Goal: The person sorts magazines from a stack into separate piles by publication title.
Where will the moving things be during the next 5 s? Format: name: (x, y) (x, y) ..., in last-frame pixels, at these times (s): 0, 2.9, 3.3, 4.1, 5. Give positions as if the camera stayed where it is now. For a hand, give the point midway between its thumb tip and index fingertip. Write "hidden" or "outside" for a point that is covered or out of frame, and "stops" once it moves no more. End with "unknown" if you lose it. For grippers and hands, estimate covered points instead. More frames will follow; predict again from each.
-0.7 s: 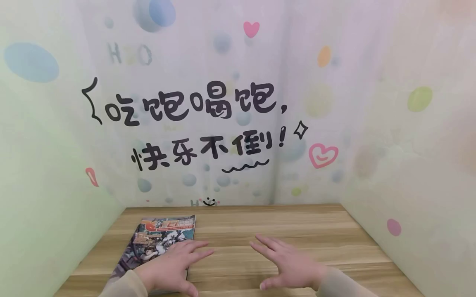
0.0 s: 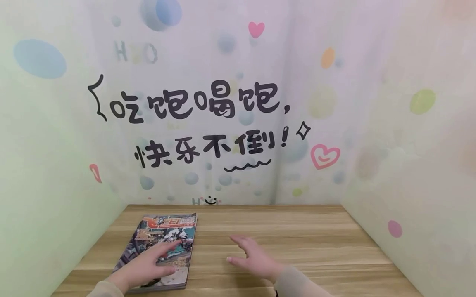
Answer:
comic magazine with orange title: (158, 246) (184, 247) (201, 247) (232, 249) (243, 255)
right hand: (229, 245) (214, 247) (230, 248) (262, 251) (274, 259)

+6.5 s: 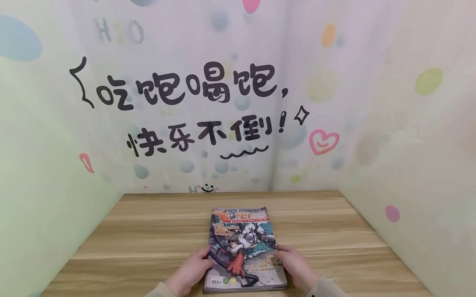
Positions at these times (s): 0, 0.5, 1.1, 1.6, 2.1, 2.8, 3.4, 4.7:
comic magazine with orange title: (242, 246) (242, 246) (243, 244) (243, 240) (243, 242) (240, 241) (227, 234) (169, 223)
left hand: (213, 252) (214, 255) (217, 252) (214, 249) (212, 248) (209, 249) (195, 242) (136, 232)
right hand: (274, 250) (274, 250) (275, 250) (274, 247) (274, 250) (271, 248) (257, 239) (196, 227)

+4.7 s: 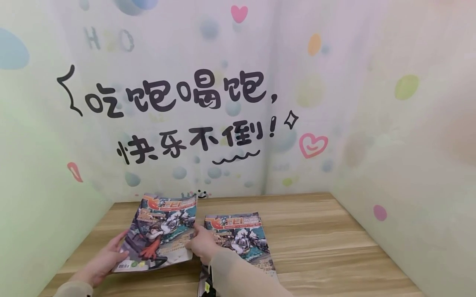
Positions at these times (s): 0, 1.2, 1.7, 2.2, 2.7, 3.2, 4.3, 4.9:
comic magazine with orange title: (161, 231) (157, 237) stops
left hand: (127, 241) (123, 251) unknown
right hand: (189, 234) (181, 246) (181, 245) (184, 240) (202, 231) (231, 228) (260, 246) (261, 249)

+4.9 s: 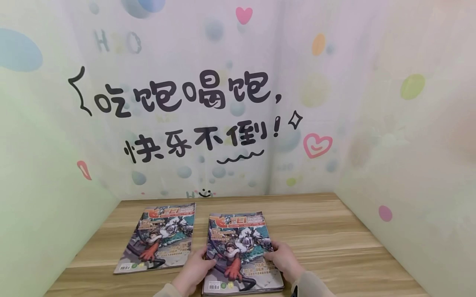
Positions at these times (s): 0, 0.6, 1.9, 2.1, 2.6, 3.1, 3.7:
comic magazine with orange title: (240, 249) (241, 248) (241, 243) (239, 241) (230, 238) (215, 236) (190, 241)
left hand: (211, 252) (211, 250) (210, 248) (208, 246) (199, 243) (182, 242) (157, 246)
right hand: (265, 248) (266, 246) (268, 244) (267, 241) (259, 236) (243, 232) (220, 235)

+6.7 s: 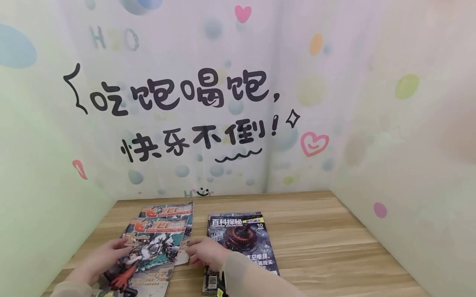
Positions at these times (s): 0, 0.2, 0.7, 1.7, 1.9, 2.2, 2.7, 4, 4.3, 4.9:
right hand: (186, 248) (197, 242) (220, 234) (262, 233) (264, 238) (265, 242) (265, 245) (266, 243) (266, 241) (269, 244)

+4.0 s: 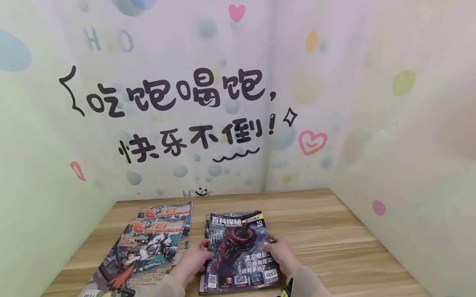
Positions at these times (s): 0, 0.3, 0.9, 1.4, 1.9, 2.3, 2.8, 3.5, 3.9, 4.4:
dark blue science magazine: (240, 248) (240, 247) (241, 248) (249, 243) (267, 236) (286, 230) (297, 226) stops
left hand: (209, 246) (208, 245) (211, 246) (221, 242) (240, 234) (259, 227) (270, 222) (276, 230) (280, 231) (276, 227)
right hand: (264, 242) (264, 240) (267, 243) (274, 239) (291, 232) (309, 226) (319, 223) (320, 223) (322, 223) (319, 219)

